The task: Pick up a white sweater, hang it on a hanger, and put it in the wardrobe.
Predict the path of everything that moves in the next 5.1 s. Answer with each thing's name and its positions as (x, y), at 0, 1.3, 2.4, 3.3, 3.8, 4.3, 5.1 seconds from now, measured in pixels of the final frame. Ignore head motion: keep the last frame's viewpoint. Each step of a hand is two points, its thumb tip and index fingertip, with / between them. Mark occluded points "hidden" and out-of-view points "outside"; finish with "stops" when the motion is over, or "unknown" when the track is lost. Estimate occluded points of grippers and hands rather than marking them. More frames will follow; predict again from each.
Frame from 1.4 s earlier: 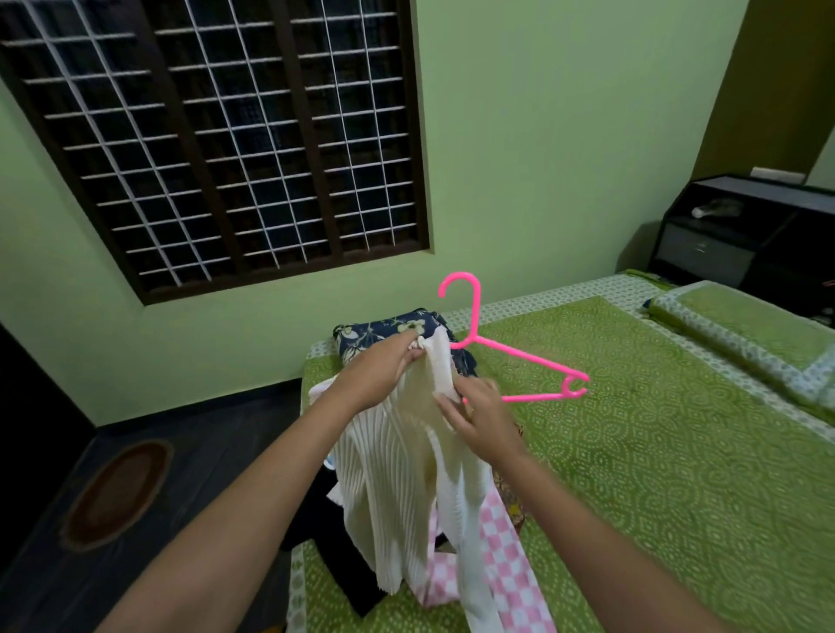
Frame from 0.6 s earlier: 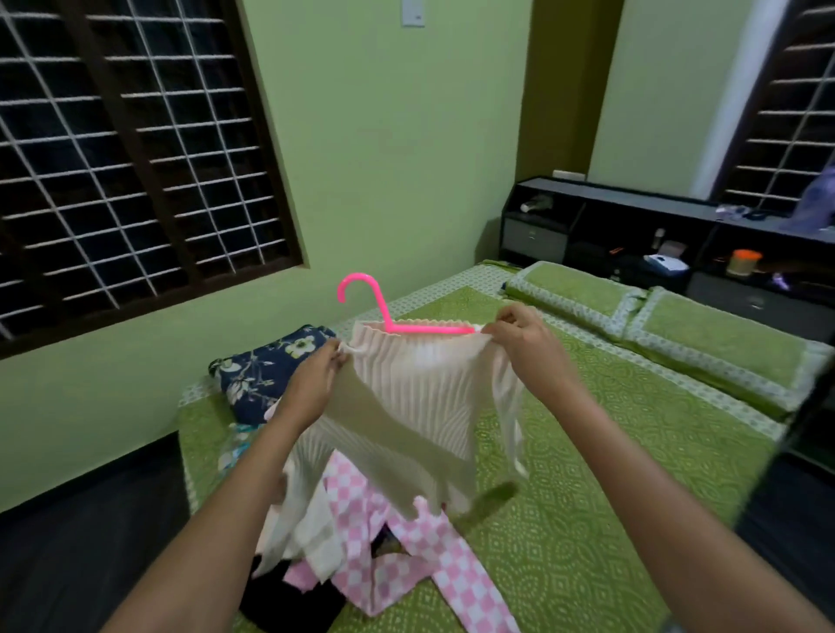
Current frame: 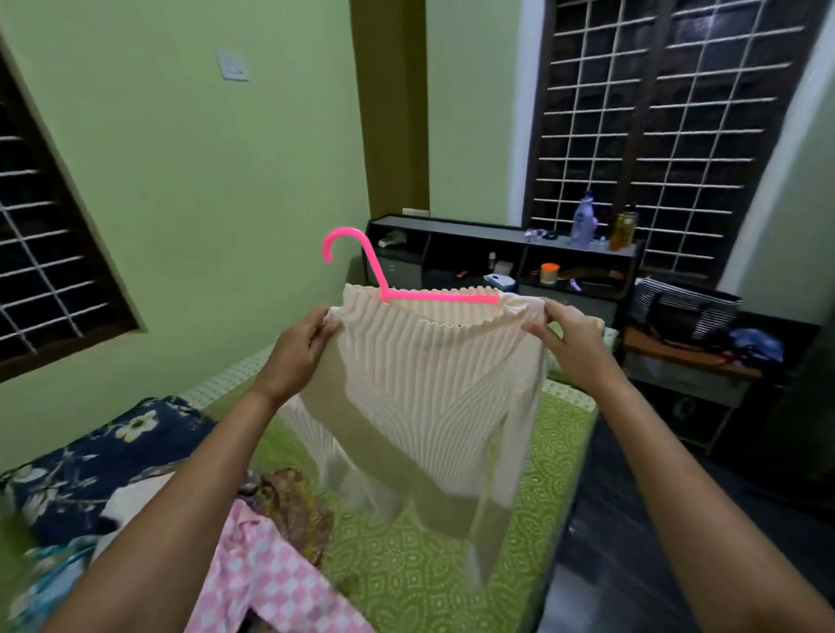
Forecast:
white ribbed sweater: (424, 405) (723, 345) outside outside outside outside outside
pink plastic hanger: (389, 295) (747, 246) outside outside outside outside outside
left hand: (346, 322)/(346, 330) (699, 247)/(695, 253) outside outside outside outside outside
right hand: (534, 318)/(538, 305) outside/(834, 271) outside outside outside outside outside

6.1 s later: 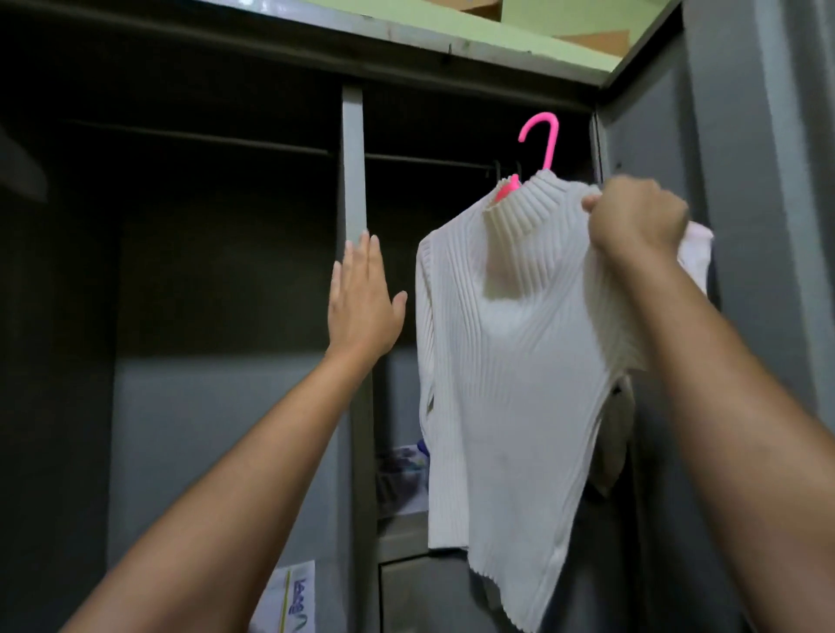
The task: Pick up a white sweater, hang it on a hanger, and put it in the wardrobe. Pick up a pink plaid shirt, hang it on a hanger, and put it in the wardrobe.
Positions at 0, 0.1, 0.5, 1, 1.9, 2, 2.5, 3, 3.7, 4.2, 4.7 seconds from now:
white ribbed sweater: (528, 365) (521, 350) (485, 325) (488, 330) (479, 320) (483, 311) (467, 325) (491, 342) (491, 342) hidden hidden
pink plastic hanger: (541, 172) (527, 163) (495, 177) (478, 189) (479, 192) (479, 192) (479, 192) (479, 192) hidden hidden hidden
left hand: (401, 287)/(369, 233) (403, 271)/(371, 214) (403, 261)/(363, 210) (401, 265)/(364, 212) (399, 388)/(365, 338) (399, 389)/(366, 338) (408, 400)/(376, 343) outside/(478, 574) unknown
right hand: (604, 192)/(612, 200) (584, 186)/(585, 184) (526, 202)/(524, 201) (511, 206)/(510, 205) (503, 411)/(510, 421) (485, 371)/(483, 380) (493, 468)/(496, 475) outside unknown

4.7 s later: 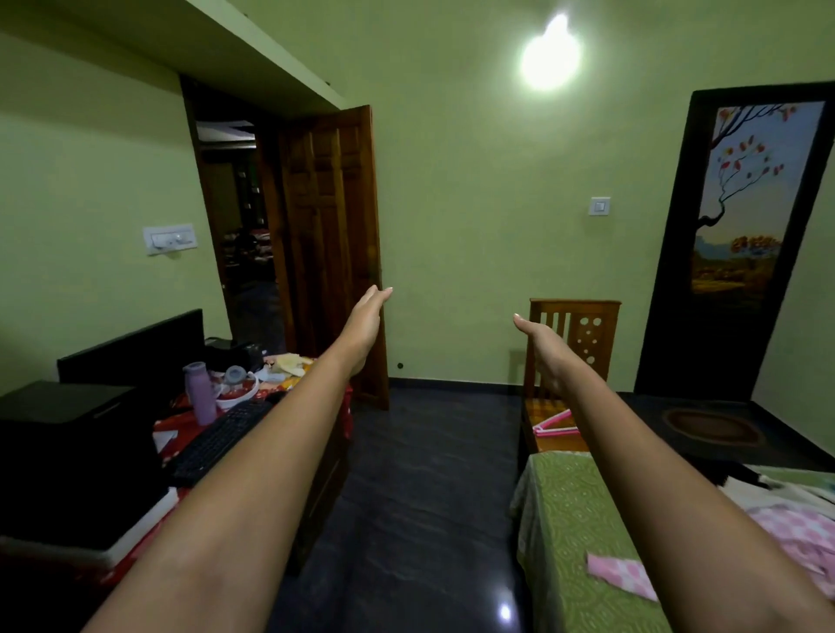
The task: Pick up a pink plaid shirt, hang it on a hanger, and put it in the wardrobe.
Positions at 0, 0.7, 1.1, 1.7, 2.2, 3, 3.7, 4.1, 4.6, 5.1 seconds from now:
pink and white checkered shirt: (796, 542) (796, 542) (796, 542) (796, 542) (796, 542) (796, 542) (776, 537) (757, 474) (766, 461) (716, 467)
left hand: (392, 290)/(377, 287) (455, 245)/(446, 244) (557, 240)/(558, 240) (657, 245)/(672, 246) (697, 298)/(709, 302) (753, 499)/(766, 500) (775, 472)/(806, 474) (788, 413)/(800, 418) (796, 355)/(801, 361) (687, 351)/(696, 358)
right hand: (509, 316)/(521, 326) (519, 250)/(532, 256) (611, 252)/(636, 258) (711, 262)/(756, 279) (748, 339)/(783, 369) (825, 553)/(816, 562) (826, 509)/(827, 506) (817, 401)/(809, 399) (803, 373)/(814, 379) (748, 401)/(759, 406)

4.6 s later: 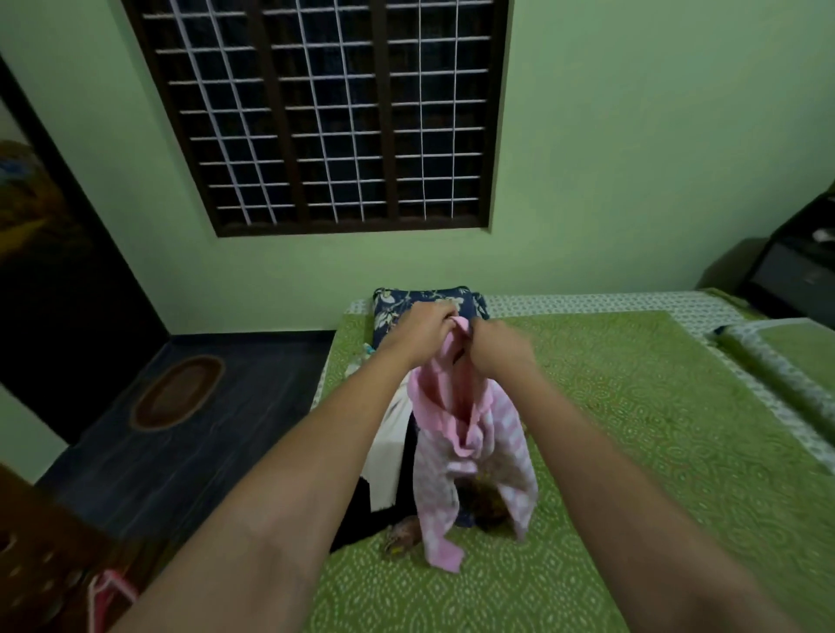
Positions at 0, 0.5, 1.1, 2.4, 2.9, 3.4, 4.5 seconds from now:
pink and white checkered shirt: (463, 437) (432, 489) (434, 569) (439, 573) (439, 573) (439, 573) (431, 589)
white plastic hanger: (107, 590) (107, 590) (107, 590) (107, 590) (135, 602) (157, 612) (479, 502)
left hand: (444, 320)/(448, 322) (332, 426)/(340, 419) (293, 441)/(296, 461) outside unknown
right hand: (473, 336)/(475, 334) (518, 430)/(516, 421) (525, 434)/(523, 472) (164, 604)/(162, 621) unknown

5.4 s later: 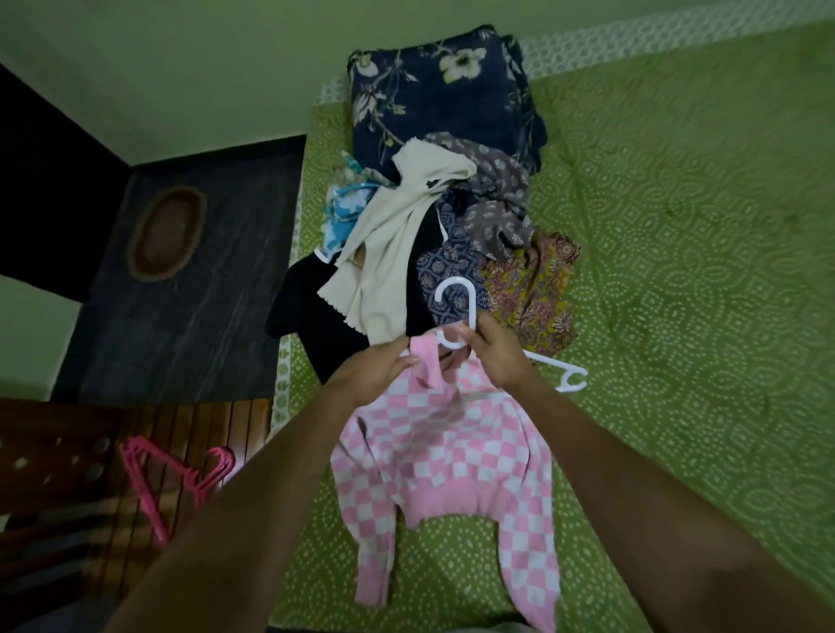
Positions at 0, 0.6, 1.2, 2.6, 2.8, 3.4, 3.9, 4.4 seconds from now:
pink and white checkered shirt: (444, 437) (439, 395) (351, 387) outside hidden hidden hidden hidden
white plastic hanger: (467, 342) (507, 343) (169, 430) hidden hidden hidden hidden hidden
left hand: (417, 357)/(406, 357) (404, 356)/(392, 344) outside/(67, 354) unknown
right hand: (463, 326)/(469, 325) (509, 396)/(505, 374) (542, 506)/(544, 498) unknown

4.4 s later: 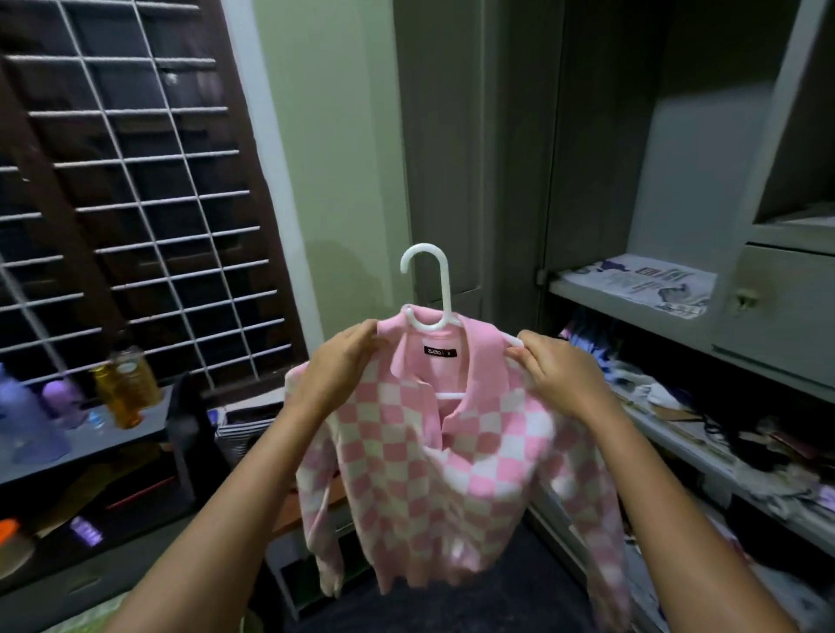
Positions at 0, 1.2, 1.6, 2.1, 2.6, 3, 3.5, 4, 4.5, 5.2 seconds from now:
pink and white checkered shirt: (437, 457) (601, 329) (638, 299) (775, 224) outside outside outside outside outside (813, 23)
white plastic hanger: (444, 324) (664, 253) (738, 229) outside outside outside outside outside stops
left hand: (383, 340)/(380, 332) (587, 247)/(584, 257) (651, 221)/(642, 231) (763, 51)/(774, 40) outside outside outside outside/(810, 14) (829, 93)/(815, 32) (779, 179)/(798, 158)
right hand: (512, 342)/(534, 358) (717, 275)/(728, 294) (809, 270)/(821, 276) outside outside outside outside outside outside outside

